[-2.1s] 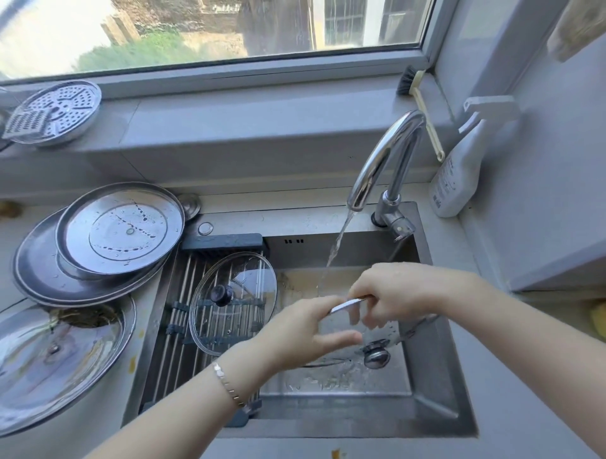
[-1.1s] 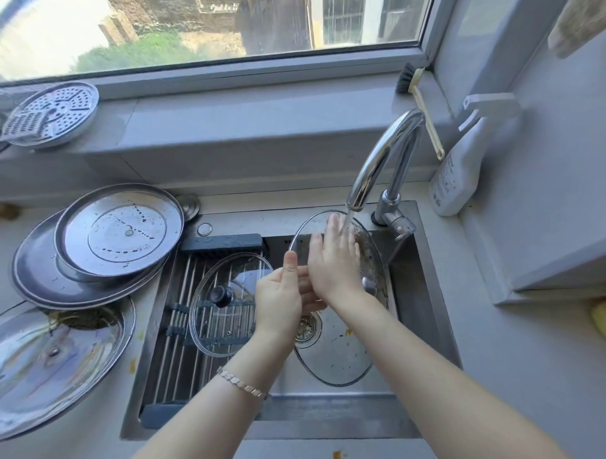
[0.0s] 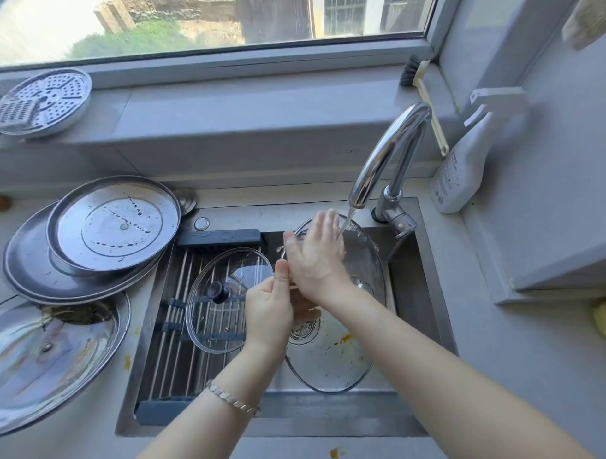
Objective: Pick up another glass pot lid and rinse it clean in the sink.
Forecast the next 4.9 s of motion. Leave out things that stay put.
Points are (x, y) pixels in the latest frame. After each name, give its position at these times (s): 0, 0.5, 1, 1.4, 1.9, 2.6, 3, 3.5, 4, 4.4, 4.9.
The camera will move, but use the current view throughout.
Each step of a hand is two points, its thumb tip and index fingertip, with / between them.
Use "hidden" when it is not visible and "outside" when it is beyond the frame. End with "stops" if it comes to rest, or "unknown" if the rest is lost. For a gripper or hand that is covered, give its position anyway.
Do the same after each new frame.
large glass lid with steel knob: (333, 303) (309, 260) (300, 270) (296, 266) (304, 279) (275, 261) (268, 262) (349, 321) (328, 268) (346, 307) (340, 307)
left hand: (285, 258)/(313, 280) (233, 242)/(271, 254) (220, 261)/(257, 266) (218, 261)/(256, 266) (220, 263)/(256, 273) (189, 278)/(229, 277) (183, 285)/(223, 288) (270, 305)/(281, 309) (243, 267)/(256, 279) (299, 285)/(286, 302) (265, 269)/(260, 253)
right hand: (292, 228)/(323, 209) (280, 319)/(275, 284) (302, 302)/(327, 261) (285, 305)/(316, 256) (325, 277)/(321, 237) (331, 295)/(340, 279) (349, 243)/(342, 254) (411, 270)/(406, 274) (408, 237)/(396, 239) (378, 312)/(366, 339) (398, 296)/(389, 304)

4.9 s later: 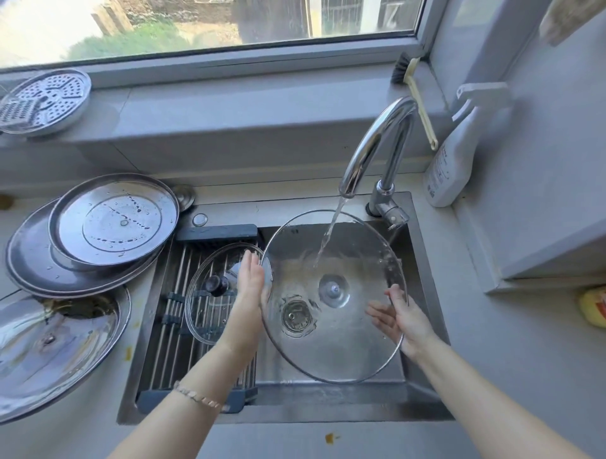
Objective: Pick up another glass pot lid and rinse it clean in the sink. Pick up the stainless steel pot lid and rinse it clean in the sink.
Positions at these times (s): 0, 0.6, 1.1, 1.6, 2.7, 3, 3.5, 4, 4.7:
large glass lid with steel knob: (333, 296) (357, 281) (304, 280) (287, 288) (340, 278) (349, 277) (287, 281) (242, 312) (244, 319)
left hand: (260, 258)/(255, 244) (286, 293)/(300, 294) (265, 258)/(266, 237) (257, 264)/(273, 246) (316, 304)/(306, 302) (294, 311)/(285, 296) (187, 355)/(195, 348) (124, 379)/(128, 374) (96, 291)/(82, 279)
right hand: (390, 286)/(382, 294) (402, 202)/(393, 229) (374, 249)/(381, 251) (350, 227)/(364, 220) (332, 275)/(325, 273) (341, 266)/(334, 261) (289, 283)/(283, 270) (242, 319)/(238, 311) (226, 284)/(232, 273)

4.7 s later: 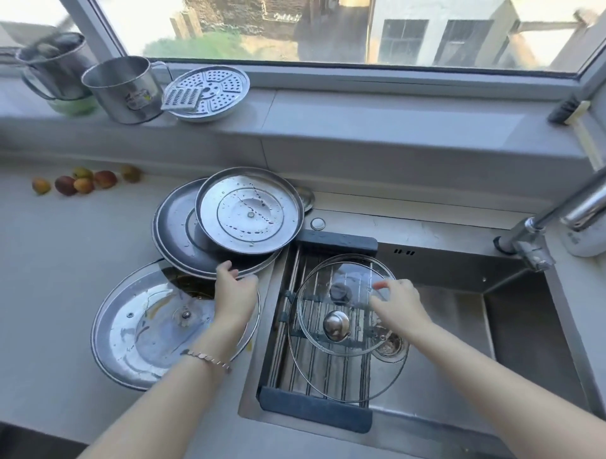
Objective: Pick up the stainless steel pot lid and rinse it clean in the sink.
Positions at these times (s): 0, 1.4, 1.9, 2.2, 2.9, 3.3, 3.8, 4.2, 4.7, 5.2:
large glass lid with steel knob: (347, 331) (334, 328) stops
stainless steel lid with white knob: (250, 211) (471, 322) (489, 305) (486, 299) (491, 302) (507, 302) (524, 309) (533, 328) (518, 336) (472, 303)
chrome faucet lever: (523, 271) (523, 271) (543, 262) (554, 264) (603, 267) stops
left hand: (250, 277)/(231, 262) (398, 264)/(402, 290) (417, 257)/(423, 283) (416, 252)/(422, 277) (420, 256)/(429, 283) (429, 261)/(438, 289) (440, 260)/(455, 292) (445, 266)/(460, 297) (437, 273)/(449, 305) (421, 254)/(432, 285)
right hand: (375, 295)/(372, 284) (554, 282)/(548, 303) (529, 256)/(521, 267) (533, 266)/(522, 276) (538, 261)/(556, 258) (483, 316)/(451, 270) (476, 312)/(463, 263) (470, 315)/(445, 272) (462, 290)/(453, 254) (485, 293)/(504, 260)

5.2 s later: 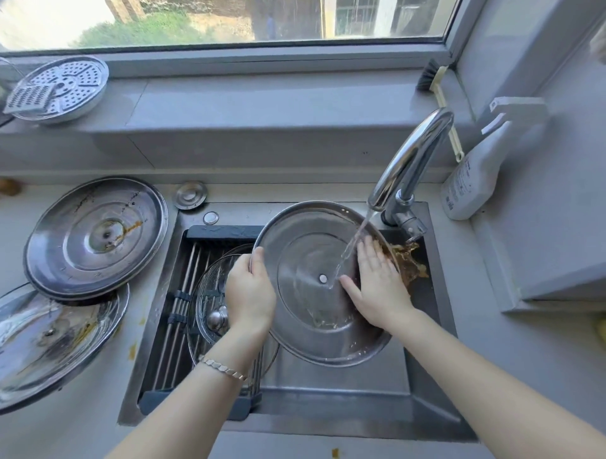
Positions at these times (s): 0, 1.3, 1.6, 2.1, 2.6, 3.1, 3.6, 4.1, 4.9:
stainless steel lid with white knob: (327, 283) (308, 256) (326, 268) (333, 289) (346, 280) (331, 252) (361, 306) (373, 324) (345, 290)
left hand: (253, 244)/(260, 275) (258, 230)/(258, 235) (286, 252)/(291, 254) (251, 257)/(266, 292) (259, 252)/(280, 273) (238, 236)/(257, 265) (297, 297)/(310, 307) (350, 300)/(353, 321) (288, 249)/(318, 263)
right hand: (342, 271)/(364, 235) (341, 310)/(338, 309) (351, 310)/(354, 308) (339, 265)/(363, 239) (275, 314)/(263, 273) (343, 347)/(319, 327) (352, 351)/(337, 335) (364, 303)/(360, 275) (307, 257)/(315, 221)

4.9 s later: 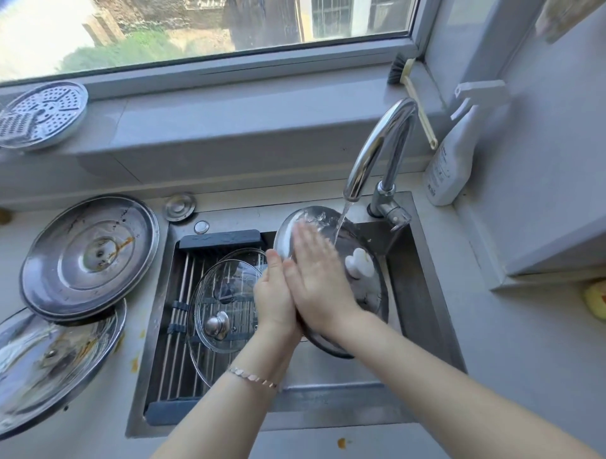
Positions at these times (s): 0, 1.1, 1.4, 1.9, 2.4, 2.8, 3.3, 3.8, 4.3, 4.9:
stainless steel lid with white knob: (331, 281) (286, 263) (289, 264) (340, 325) (331, 322) (289, 291) (304, 289) (314, 269) (362, 271) (299, 316)
left hand: (274, 247)/(304, 258) (211, 257)/(233, 254) (211, 258)/(236, 257) (270, 272)/(299, 286) (262, 271)/(293, 282) (204, 263)/(236, 268) (226, 255)/(253, 262) (240, 242)/(269, 251) (288, 287)/(307, 294) (232, 281)/(246, 287)
right hand: (290, 252)/(297, 218) (278, 311)/(286, 261) (296, 295)/(312, 248) (298, 250)/(287, 232) (287, 255)/(276, 227) (346, 244)/(345, 235) (314, 230)/(319, 258) (384, 239)/(373, 258) (401, 217)/(403, 213) (362, 305)/(345, 314)

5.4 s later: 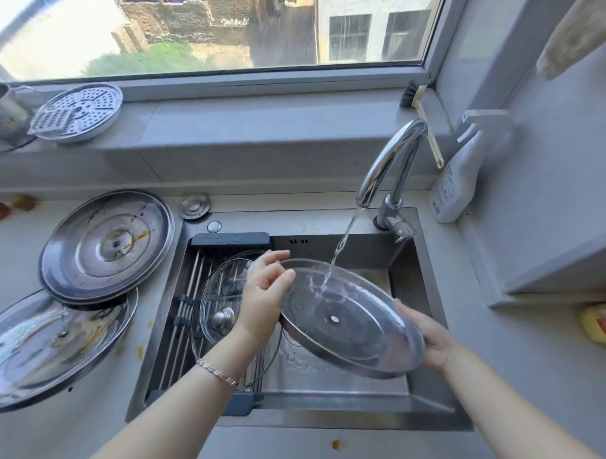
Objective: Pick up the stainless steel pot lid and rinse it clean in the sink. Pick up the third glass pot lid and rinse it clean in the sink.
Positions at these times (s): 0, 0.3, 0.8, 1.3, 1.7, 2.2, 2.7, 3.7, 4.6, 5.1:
stainless steel lid with white knob: (348, 317) (344, 285) (345, 289) (298, 279) (318, 307) (369, 319) (387, 329) (236, 320) (219, 324) (219, 324)
left hand: (293, 269)/(299, 283) (277, 264)/(279, 268) (287, 304)/(294, 306) (276, 251)/(273, 260) (295, 276)/(297, 294) (293, 298)/(287, 291) (272, 341)/(273, 333) (162, 373)/(166, 364) outside outside
right hand: (388, 301)/(368, 311) (397, 283)/(377, 276) (395, 241)/(387, 256) (380, 244)/(378, 236) (321, 281)/(316, 276) (394, 291)/(394, 290) (430, 290)/(434, 315) (263, 286)/(267, 293) (121, 331)/(138, 336) (106, 338)/(115, 336)

